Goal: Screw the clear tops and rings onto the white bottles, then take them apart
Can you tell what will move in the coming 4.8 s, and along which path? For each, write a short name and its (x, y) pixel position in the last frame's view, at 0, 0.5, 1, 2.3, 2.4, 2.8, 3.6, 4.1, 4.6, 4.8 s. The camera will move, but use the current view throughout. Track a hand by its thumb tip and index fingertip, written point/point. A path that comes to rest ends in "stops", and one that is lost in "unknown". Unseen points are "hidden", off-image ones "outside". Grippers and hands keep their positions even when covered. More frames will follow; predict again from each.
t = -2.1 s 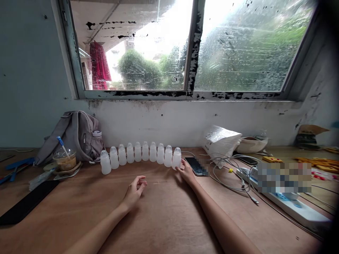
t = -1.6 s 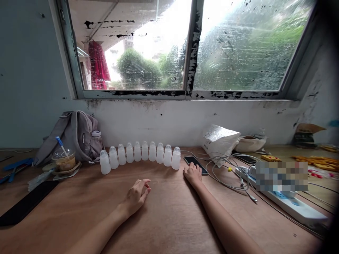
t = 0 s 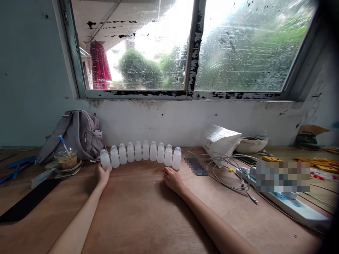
white bottle: (105, 162) (141, 177) (150, 187) (140, 180) (140, 180) (140, 180) (147, 194) (142, 202) (143, 200) (141, 199)
clear dome cap: (104, 152) (154, 170) (156, 181) (172, 170) (172, 170) stops
white screw ring: hidden hidden hidden (144, 176) (144, 176) (145, 175) (154, 184) (151, 183) stops
clear bottle nipple: hidden hidden hidden (149, 172) (149, 171) (150, 172) hidden hidden (154, 178) (154, 177)
left hand: (109, 164)/(103, 161) (140, 182)/(141, 169) (155, 191)/(153, 179) (147, 182)/(144, 175) (146, 182)/(144, 175) (147, 186)/(142, 176) (157, 199)/(156, 190) (151, 195)/(153, 196) (150, 186)/(154, 191) (148, 184)/(152, 191)
right hand: (167, 174)/(162, 173) (161, 170)/(158, 170) (154, 176)/(156, 183) (168, 168)/(173, 168) (168, 169)/(173, 168) (157, 172)/(159, 172) (149, 179)/(157, 187) (151, 184)/(151, 179) (153, 174)/(155, 179) (154, 176)/(151, 177)

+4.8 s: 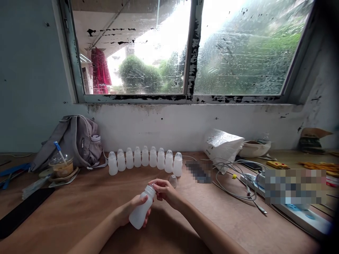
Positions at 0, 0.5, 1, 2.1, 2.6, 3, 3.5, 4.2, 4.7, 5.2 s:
white bottle: (140, 212) (140, 213) (139, 214) (103, 170) (102, 174) stops
white screw ring: (150, 191) (151, 191) (151, 191) (156, 192) (152, 188) (146, 193) (145, 198) (130, 186) (124, 181) (123, 179)
clear bottle nipple: (154, 186) (155, 186) (155, 186) hidden (156, 188) (150, 193) (149, 197) (150, 192) (150, 192) (145, 179)
left hand: (148, 194)/(152, 201) (147, 194)/(152, 202) (148, 195)/(151, 202) (109, 173)/(101, 169) (127, 179)/(126, 169) (147, 201)/(150, 189) (148, 205)/(150, 193) (132, 187)/(132, 186) (124, 183)/(125, 181) (122, 182)/(123, 178)
right hand: (154, 185)/(151, 187) (156, 182)/(157, 186) (156, 182)/(156, 186) (156, 188)/(155, 185) (155, 186)/(155, 186) (152, 196)/(150, 193) (154, 199)/(150, 196) (157, 197)/(148, 191) (155, 193)/(147, 189) (148, 177)/(146, 174)

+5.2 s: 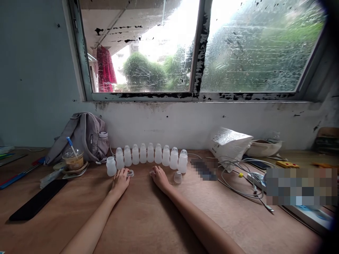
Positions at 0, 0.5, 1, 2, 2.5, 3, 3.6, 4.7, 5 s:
white bottle: (120, 160) (120, 160) (120, 160) (149, 181) (155, 187) (156, 187) (154, 197) (161, 200) (158, 214)
clear dome cap: (119, 150) (119, 150) (127, 154) (147, 166) (162, 176) (164, 175) (174, 169) (176, 175) (176, 175)
white screw ring: hidden hidden hidden hidden hidden hidden (159, 183) (166, 186) (167, 189)
left hand: (129, 176)/(130, 173) (130, 177)/(131, 174) (123, 151)/(120, 144) (155, 178)/(152, 174) (160, 191)/(160, 179) (162, 192)/(162, 179) (163, 193)/(160, 189) (168, 202)/(166, 192) (169, 209)/(170, 205)
right hand: (154, 173)/(152, 170) (165, 174)/(162, 172) (167, 175)/(163, 175) (157, 189)/(155, 174) (160, 179)/(158, 174) (162, 179)/(159, 174) (175, 168)/(174, 163) (159, 184)/(166, 188) (160, 186)/(165, 192)

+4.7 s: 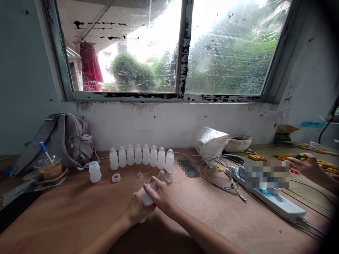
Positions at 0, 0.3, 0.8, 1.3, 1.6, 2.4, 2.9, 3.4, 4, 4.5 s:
white bottle: (147, 202) (144, 218) (137, 206) (139, 210) (138, 204) (106, 164) (105, 167) (107, 168) (103, 166) (103, 166)
white screw ring: (151, 188) (153, 190) (145, 183) (149, 188) (151, 182) (149, 196) (148, 198) (145, 193) (137, 180) (125, 177)
clear bottle nipple: hidden hidden (148, 175) (152, 182) (155, 179) (150, 190) (149, 192) (148, 190) (141, 178) (145, 175)
left hand: (153, 203)/(152, 194) (154, 212)/(155, 207) (145, 196)/(149, 192) (145, 190)/(152, 197) (144, 188)/(147, 188) (112, 158)/(108, 155) (110, 161)/(104, 158) (115, 159)/(112, 154) (140, 184)/(140, 176) (126, 177)/(126, 172)
right hand: (145, 186)/(152, 190) (145, 188)/(150, 194) (153, 176)/(154, 179) (152, 178)/(153, 182) (156, 175)/(153, 175) (148, 189)/(147, 191) (148, 196)/(147, 192) (148, 192)/(148, 190) (144, 179)/(141, 176) (147, 175)/(145, 172)

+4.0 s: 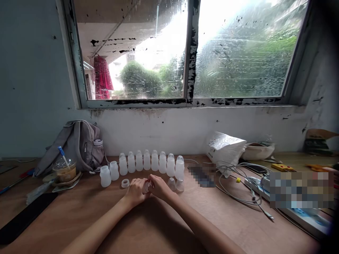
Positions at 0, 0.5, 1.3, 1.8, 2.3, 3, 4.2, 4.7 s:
white bottle: (123, 166) (123, 166) (123, 166) (123, 166) (123, 166) (125, 165) (151, 190) (152, 190)
clear dome cap: (122, 155) (122, 155) (122, 155) (122, 155) (122, 155) hidden (160, 160) (164, 180)
white screw ring: (146, 187) (135, 183) (131, 183) (130, 182) (129, 183) stops
left hand: (149, 191)/(149, 182) (135, 183)/(134, 178) (130, 186)/(132, 179) (128, 186)/(130, 177) (131, 184)/(130, 177) (128, 161)/(128, 155) (155, 185)/(154, 181) (156, 186)/(154, 181)
right hand: (154, 187)/(150, 183) (156, 183)/(154, 179) (154, 183)/(152, 179) (154, 182)/(152, 179) (153, 182)/(152, 179) (154, 172)/(151, 168) (157, 159)/(157, 157) (162, 181)/(163, 177)

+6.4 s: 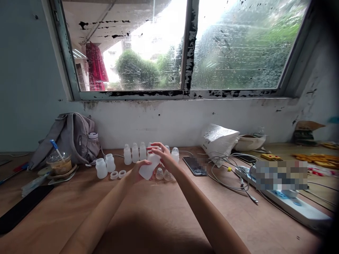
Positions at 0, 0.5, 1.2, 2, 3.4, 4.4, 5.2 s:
white bottle: (148, 168) (138, 170) (136, 173) (128, 161) (119, 161) stops
white screw ring: (156, 157) (149, 166) (147, 166) (151, 167) (149, 185) (143, 168) (130, 172)
clear bottle nipple: hidden hidden (151, 162) (153, 162) (149, 178) (146, 168) (151, 165)
left hand: (152, 161)/(159, 168) (144, 177)/(144, 166) (141, 176)/(142, 171) (132, 160)/(126, 153) (124, 157)/(120, 151) (146, 175)/(145, 169) (129, 176)/(131, 169)
right hand: (153, 148)/(152, 146) (150, 161)/(150, 168) (152, 158)/(155, 164) (154, 162)/(153, 163) (150, 186)/(148, 183) (148, 172)/(144, 168) (152, 166)/(150, 163)

